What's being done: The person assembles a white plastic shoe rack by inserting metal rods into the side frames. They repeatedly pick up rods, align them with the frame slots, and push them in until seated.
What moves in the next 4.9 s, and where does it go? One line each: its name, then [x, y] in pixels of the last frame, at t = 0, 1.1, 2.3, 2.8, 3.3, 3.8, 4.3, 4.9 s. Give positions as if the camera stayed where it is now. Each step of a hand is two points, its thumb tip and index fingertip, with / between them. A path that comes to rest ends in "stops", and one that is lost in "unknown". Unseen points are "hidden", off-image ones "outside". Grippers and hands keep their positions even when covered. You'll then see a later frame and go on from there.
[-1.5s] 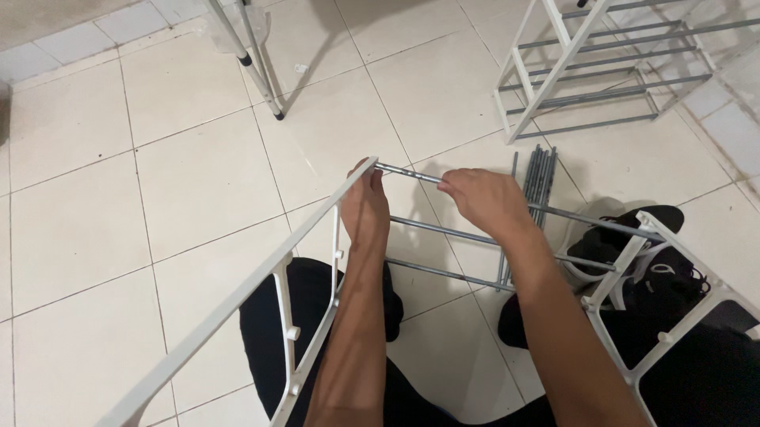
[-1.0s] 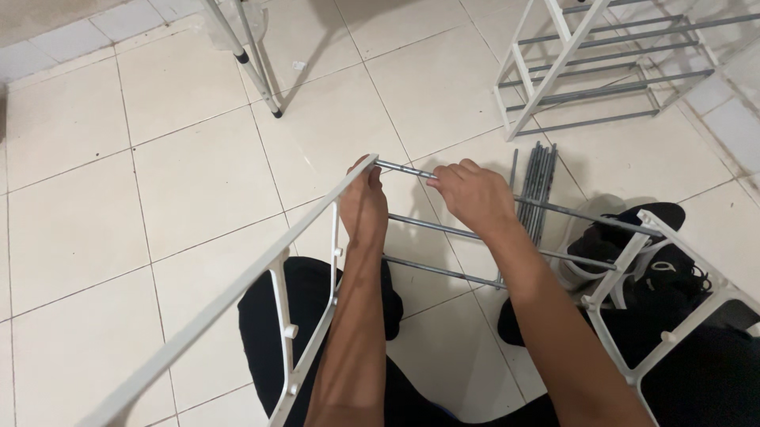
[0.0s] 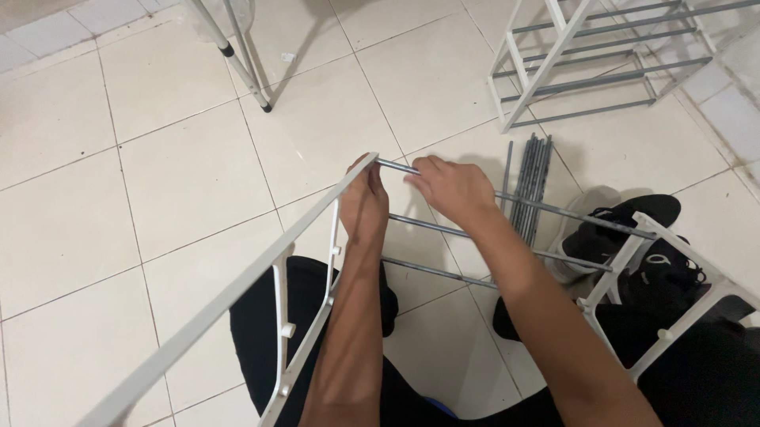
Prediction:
gray metal rod: [518, 200] [518, 207] [520, 216] [524, 215] [526, 205] [523, 209] [523, 207] [523, 200]
left hand: [374, 166]/[370, 155] [380, 163]/[376, 154] [390, 166]/[386, 159] [387, 165]/[383, 152] stops
right hand: [406, 183]/[422, 171] [401, 164]/[408, 168] [403, 161]/[409, 172] [402, 159]/[408, 173] [405, 168]/[423, 169] [406, 164]/[418, 173] [426, 177]/[444, 179] [426, 175]/[454, 179]

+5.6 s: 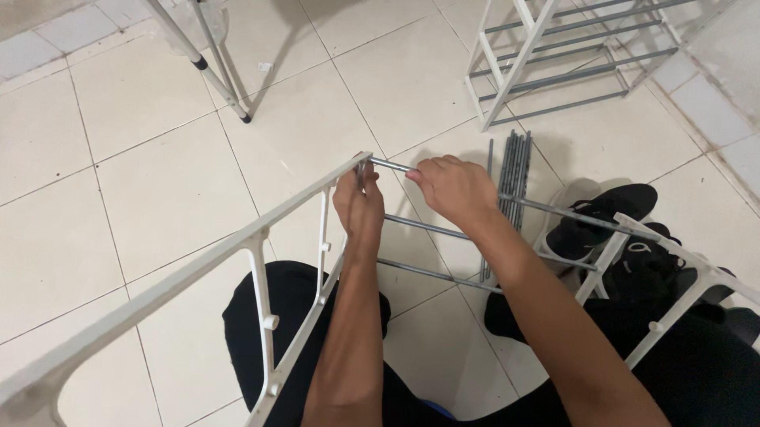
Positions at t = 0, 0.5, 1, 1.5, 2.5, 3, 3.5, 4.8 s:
gray metal rod: [507, 198] [514, 206] [510, 208] [491, 193] [467, 173] [466, 176] [462, 173] [473, 172]
left hand: [367, 168]/[365, 159] [371, 172]/[367, 159] [373, 169]/[367, 162] [369, 167]/[364, 156] [396, 186]/[353, 177] [594, 209]/[599, 191] [593, 197]/[577, 191] [564, 186]/[540, 184]
right hand: [405, 170]/[423, 173] [413, 172]/[427, 186] [413, 173]/[427, 190] [493, 180]/[506, 173] [620, 194]/[612, 186] [630, 196]/[628, 182] [624, 201]/[615, 190] [602, 172]/[620, 179]

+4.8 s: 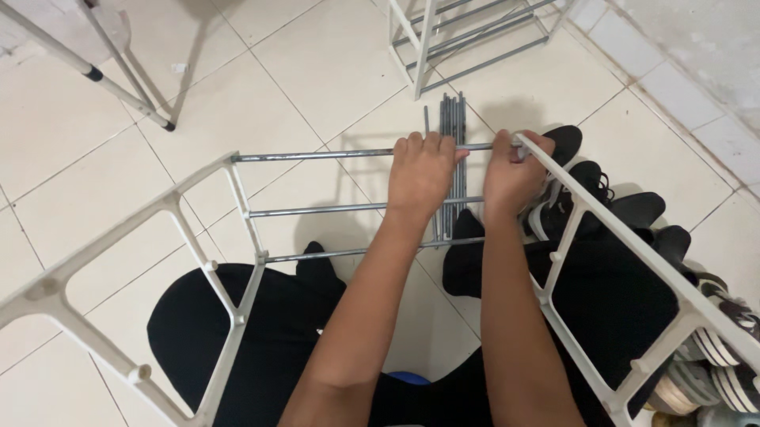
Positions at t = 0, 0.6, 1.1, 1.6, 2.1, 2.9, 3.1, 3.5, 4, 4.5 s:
partly assembled white shoe rack: [374, 208] [372, 211] [385, 212] [384, 214] [387, 218] [389, 214] [386, 211] [370, 219] [343, 210] [337, 203]
gray metal rod: [378, 153] [374, 156] [382, 157] [383, 157] [388, 162] [386, 159] [383, 160] [360, 175] [330, 174] [325, 171]
left hand: [466, 153]/[445, 155] [463, 152]/[442, 150] [262, 171]/[220, 186] [236, 150]/[240, 153] [249, 153]/[259, 158] [287, 156]/[257, 171] [294, 163]/[259, 176] [287, 189]/[240, 195] [274, 197]/[231, 205] [284, 202]/[241, 205]
right hand: [503, 132]/[521, 136] [500, 134]/[514, 135] [515, 132]/[516, 137] [524, 138]/[515, 147] [502, 148]/[515, 155] [492, 146]/[522, 153] [470, 153]/[523, 147] [438, 176]/[473, 154] [397, 174]/[420, 148] [386, 169]/[407, 143]

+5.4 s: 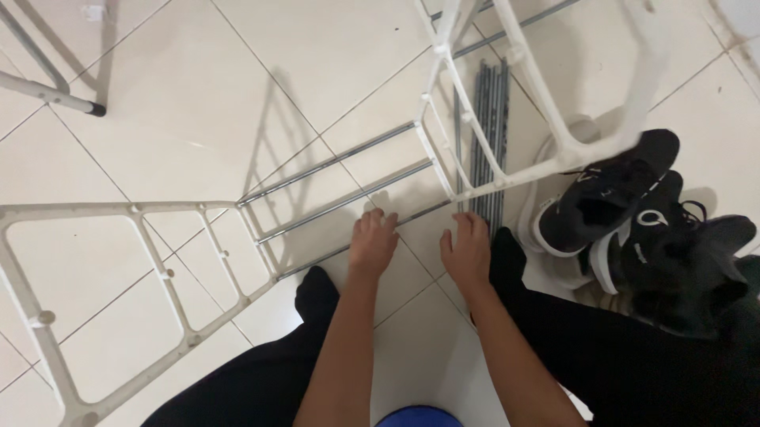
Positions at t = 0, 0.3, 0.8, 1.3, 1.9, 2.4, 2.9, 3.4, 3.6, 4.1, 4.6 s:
partly assembled white shoe rack: [344, 200] [345, 199] [340, 184] [343, 185] [337, 195] stops
gray metal rod: [329, 163] [330, 159] [322, 145] [326, 143] [321, 164] [321, 164] [321, 164] [321, 164] [318, 161] stops
gray metal rod: [458, 172] [458, 172] [461, 181] [465, 198] [470, 214] [402, 244] [426, 241] [409, 224] [391, 226] [376, 233] [376, 240]
left hand: [393, 236]/[391, 216] [387, 230]/[392, 222] [384, 216]/[384, 209] [401, 219]/[395, 196] [378, 263]/[369, 242] [297, 298]/[272, 264] [306, 300]/[299, 299] [269, 280]/[231, 270] [261, 273]/[242, 270] [246, 272]/[240, 270] [248, 267]/[246, 269]
right hand: [447, 231]/[455, 215] [454, 205]/[463, 194] [452, 207]/[463, 199] [457, 219]/[467, 216] [446, 268]/[448, 262] [420, 276]/[432, 270] [385, 290]/[388, 273] [346, 256]/[347, 247] [330, 257]/[329, 249] [320, 262]/[315, 254] [315, 266]/[310, 258]

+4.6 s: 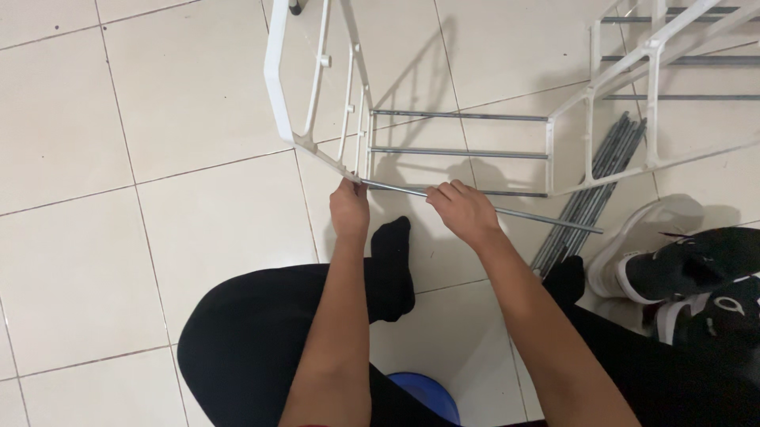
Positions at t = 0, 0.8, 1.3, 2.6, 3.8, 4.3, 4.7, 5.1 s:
partly assembled white shoe rack: [460, 152] [463, 150] [462, 161] [562, 216] [592, 212] [588, 213] [615, 201] [586, 211]
gray metal rod: [461, 115] [464, 111] [464, 126] [571, 158] [622, 171] [610, 171] [640, 144] [594, 155]
gray metal rod: [479, 206] [479, 195] [476, 204] [607, 282] [681, 297] [664, 297] [708, 292] [687, 291]
left hand: [364, 183]/[359, 184] [365, 183]/[359, 182] [357, 180]/[353, 172] [452, 167]/[447, 174] [433, 144]/[471, 111] [445, 142]/[482, 120] [442, 143]/[477, 112] [446, 140]/[471, 107]
right hand: [431, 202]/[429, 193] [421, 191]/[428, 185] [545, 176]/[583, 161] outside [509, 204]/[519, 197] [498, 188]/[511, 196] [491, 173]/[498, 185] [485, 183]/[506, 174]

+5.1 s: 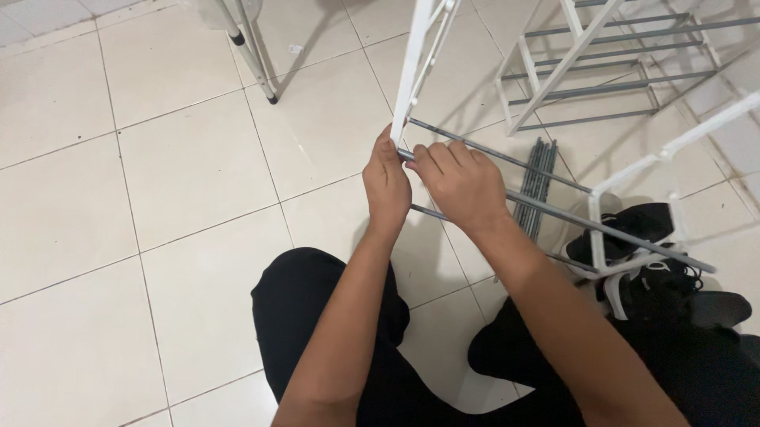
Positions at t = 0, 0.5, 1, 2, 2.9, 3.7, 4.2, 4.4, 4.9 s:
partly assembled white shoe rack: [505, 196] [502, 197] [494, 188] [497, 200] [491, 192] [487, 186] [487, 173] [482, 180] [455, 179]
gray metal rod: [501, 155] [495, 162] [485, 150] [492, 161] [491, 156] [482, 148] [477, 135] [477, 141] [459, 143]
gray metal rod: [552, 210] [545, 223] [540, 218] [540, 219] [539, 195] [529, 195] [532, 189] [529, 198] [504, 192]
left hand: [383, 140]/[400, 123] [387, 141]/[399, 128] [381, 139]/[399, 131] [386, 143]/[405, 138] [371, 141]/[393, 140] [358, 144]/[382, 142] [358, 143]/[382, 140] [358, 146]/[380, 144] [339, 149]/[360, 145]
right hand: [412, 163]/[424, 154] [407, 160]/[417, 170] [411, 161]/[425, 166] [409, 165]/[421, 175] [435, 171]/[449, 167] [423, 166]/[439, 177] [421, 172]/[443, 170] [424, 167]/[445, 186] [560, 197]/[586, 189]

